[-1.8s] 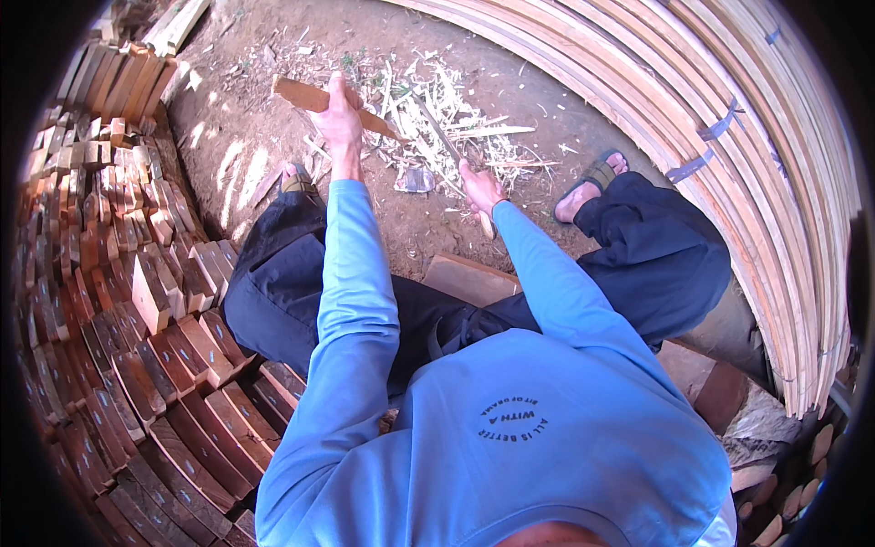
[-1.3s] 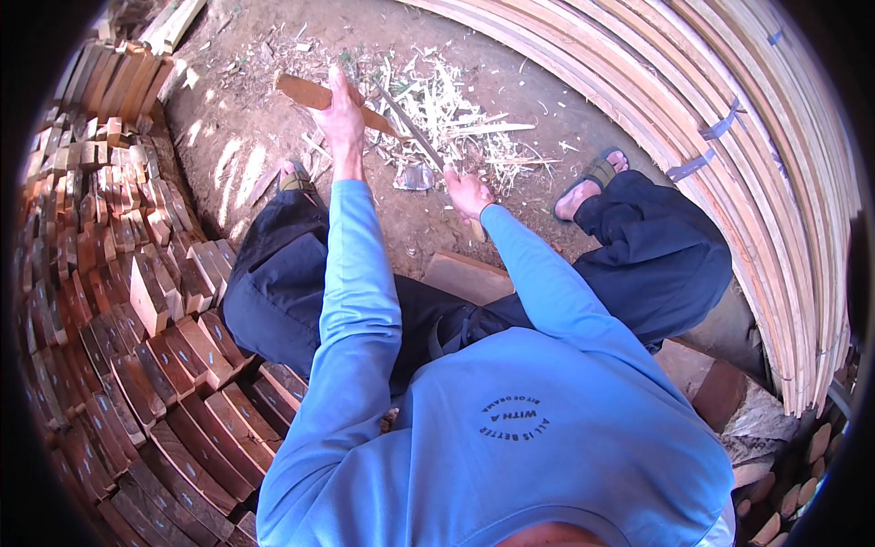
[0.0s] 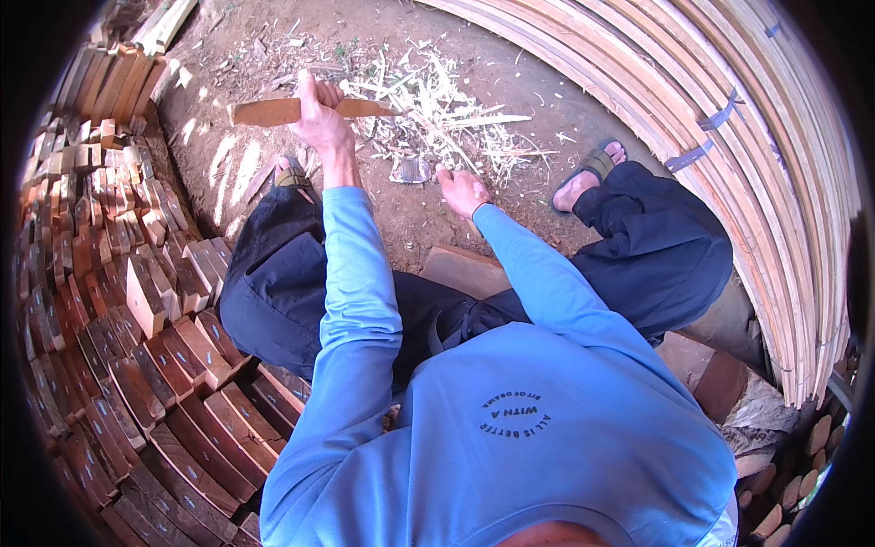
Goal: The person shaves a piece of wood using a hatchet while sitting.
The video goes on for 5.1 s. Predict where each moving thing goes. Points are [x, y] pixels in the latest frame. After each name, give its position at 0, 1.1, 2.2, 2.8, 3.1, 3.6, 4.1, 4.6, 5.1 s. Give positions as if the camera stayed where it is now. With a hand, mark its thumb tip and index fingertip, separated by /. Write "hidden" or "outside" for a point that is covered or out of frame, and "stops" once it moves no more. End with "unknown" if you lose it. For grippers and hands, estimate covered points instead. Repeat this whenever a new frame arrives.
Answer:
tapered brown piece of wood: [310, 109] [327, 111] [337, 104] [321, 109] [335, 103] [329, 118] [318, 119] [330, 110] [340, 110]
left hand: [306, 72]/[317, 104] [328, 75]/[337, 104] [345, 67]/[349, 99] [321, 72]/[329, 98] [333, 71]/[343, 90] [328, 87]/[334, 112] [316, 84]/[326, 113] [335, 78]/[344, 101] [342, 77]/[353, 100]

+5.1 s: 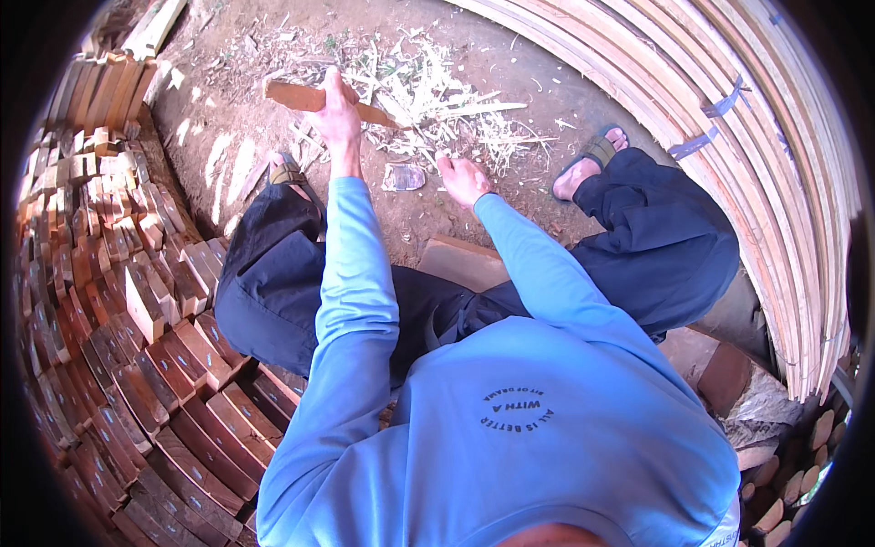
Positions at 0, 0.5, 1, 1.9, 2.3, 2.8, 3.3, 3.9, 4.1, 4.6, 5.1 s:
tapered brown piece of wood: [330, 104] [331, 105] [323, 125] [322, 118] [314, 117] [320, 108] [312, 107] stops
long-bladed hatchet with wooden handle: [432, 148] [442, 159] [438, 151] [458, 165] [430, 150] [423, 153] [432, 146] [428, 138] [429, 131] [427, 146] [431, 157]
left hand: [330, 70]/[343, 93] [329, 70]/[339, 99] [317, 91]/[325, 116] [314, 85]/[327, 107] [306, 82]/[317, 109] [325, 73]/[335, 103] [311, 68]/[318, 98] [315, 68]/[323, 91] [312, 71]/[321, 93] [312, 74]/[324, 94] [307, 74]/[317, 97]
right hand: [443, 152]/[453, 179] [446, 165]/[458, 180] [447, 156]/[456, 184] [463, 173]/[482, 189] [443, 157]/[463, 188] [429, 162]/[449, 191] [444, 151]/[462, 185] [440, 151]/[453, 182] [440, 143]/[453, 177] [438, 161]/[454, 178] [441, 159]/[457, 177]

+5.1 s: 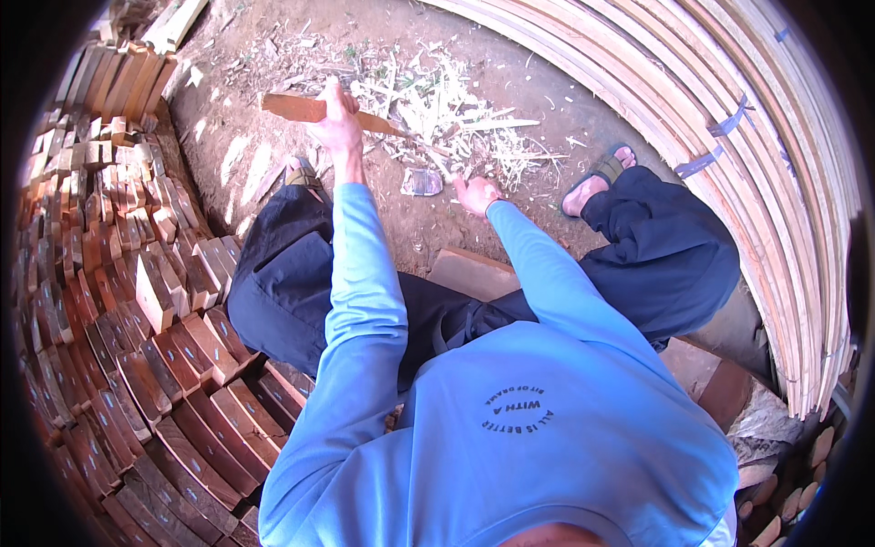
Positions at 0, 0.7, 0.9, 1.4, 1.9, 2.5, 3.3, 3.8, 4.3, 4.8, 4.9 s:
tapered brown piece of wood: [334, 115] [348, 117] [327, 113] [339, 114] [350, 105] [361, 109] [352, 120] stops
long-bladed hatchet with wooden handle: [446, 170] [450, 144] [442, 156] [443, 164] [448, 158] [461, 131] [455, 152] stops
left hand: [332, 81]/[340, 104] [353, 86]/[361, 108] [331, 78]/[339, 108] [341, 80]/[349, 109] [354, 74]/[366, 95] [372, 80]/[381, 99] [357, 88]/[365, 111] [358, 87]/[361, 113] [360, 83]/[369, 106] [351, 97]/[364, 117] [352, 92]/[364, 113]
right hand: [455, 171]/[470, 190] [456, 156]/[466, 183] [448, 169]/[458, 193] [446, 172]/[460, 189] [455, 168]/[467, 197] [469, 141]/[475, 174] [464, 160]/[472, 190] stops

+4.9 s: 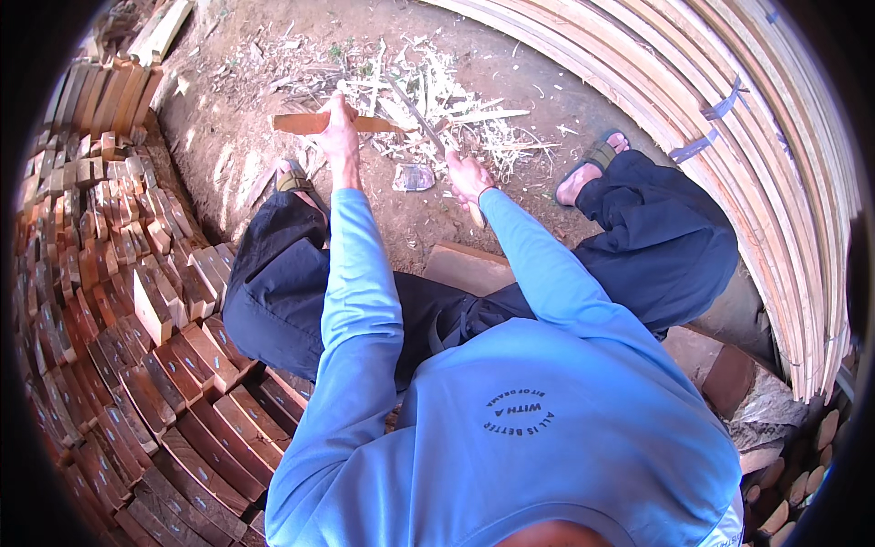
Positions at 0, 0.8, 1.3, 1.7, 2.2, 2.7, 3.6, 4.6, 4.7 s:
long-bladed hatchet with wooden handle: [439, 144] [439, 159] [434, 148] [433, 149] [431, 147] [437, 153] [439, 166] [438, 161] [436, 157]
right hand: [447, 153]/[457, 185] [449, 162]/[466, 190] [443, 150]/[458, 181] [441, 150]/[452, 181] [442, 156]/[453, 184] [443, 163]/[460, 195] [449, 174]/[463, 188] [447, 164]/[464, 191] [445, 162]/[461, 188]

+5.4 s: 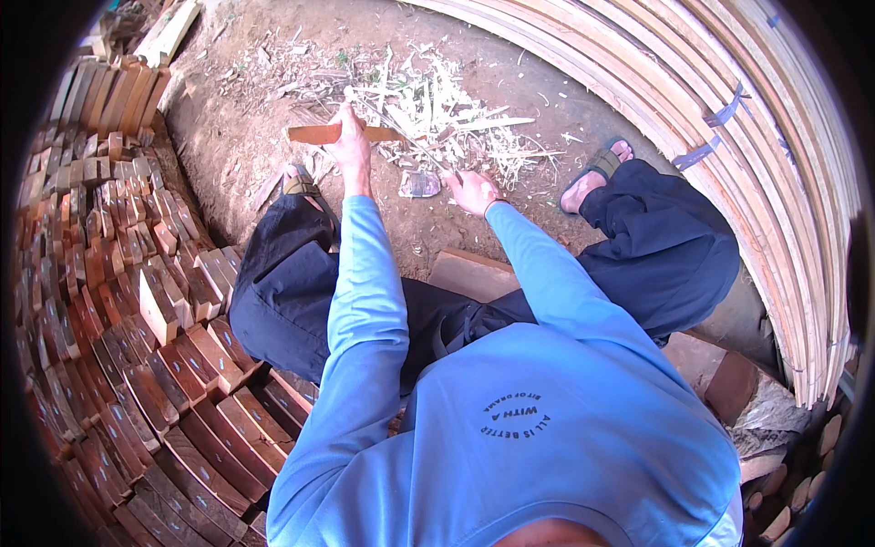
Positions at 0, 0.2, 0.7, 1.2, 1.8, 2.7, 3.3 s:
tapered brown piece of wood: [344, 134] [346, 141] [349, 140] [348, 140] [363, 137] [342, 127] [342, 125]
long-bladed hatchet with wooden handle: [439, 165] [445, 169] [448, 169] [441, 169] [447, 173] [429, 173] [417, 171]
left hand: [342, 107]/[356, 124] [343, 109]/[357, 126] [346, 112]/[357, 126] [341, 111]/[355, 131] [356, 111]/[366, 134] [351, 102]/[352, 128] [345, 94]/[354, 100]
right hand: [444, 176]/[462, 189] [454, 173]/[470, 195] [456, 174]/[472, 198] [450, 176]/[469, 196] [455, 183]/[467, 199] [434, 179]/[450, 210] [435, 173]/[442, 183]

